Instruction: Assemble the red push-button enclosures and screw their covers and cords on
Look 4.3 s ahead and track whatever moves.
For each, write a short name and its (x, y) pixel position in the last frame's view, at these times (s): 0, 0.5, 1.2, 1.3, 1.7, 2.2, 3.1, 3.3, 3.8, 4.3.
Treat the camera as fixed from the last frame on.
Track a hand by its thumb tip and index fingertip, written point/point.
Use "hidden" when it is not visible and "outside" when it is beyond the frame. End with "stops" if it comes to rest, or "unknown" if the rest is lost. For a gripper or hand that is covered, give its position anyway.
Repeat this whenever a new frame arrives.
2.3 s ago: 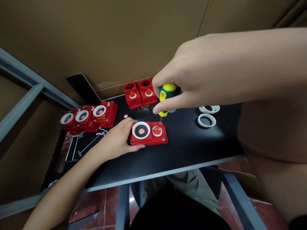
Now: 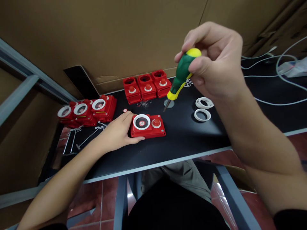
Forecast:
red push-button enclosure with white ring: (148, 127) (143, 121) (141, 130) (142, 131) (141, 126) (140, 126) (142, 125) stops
green and yellow screwdriver: (180, 78) (166, 116) stops
left hand: (144, 139)/(137, 122) (140, 132)/(130, 107) (123, 121)/(126, 110) (124, 121)/(127, 110) (124, 122)/(130, 110) (140, 136)/(141, 114) (139, 127)/(138, 109) (140, 128)/(140, 112) (141, 128)/(143, 118) (142, 129)/(145, 120)
right hand: (178, 68)/(179, 55) (153, 102)/(159, 99) (158, 129)/(154, 123) (156, 130)/(149, 119) (149, 108)/(154, 112) (158, 93)/(161, 94) (211, 77)/(208, 82) (210, 83)/(207, 87) (201, 91)/(204, 92) (195, 87)/(195, 89)

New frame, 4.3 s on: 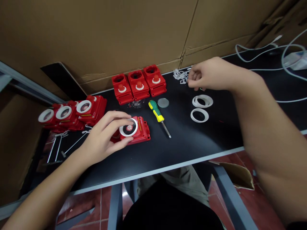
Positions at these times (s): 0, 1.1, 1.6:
small metal screw: (200, 89) (146, 132) (145, 129)
left hand: (131, 135)/(133, 125) (140, 136)/(135, 121) (138, 134)/(134, 119)
right hand: (190, 85)/(191, 87) (146, 134)/(148, 133) (153, 113)/(163, 110)

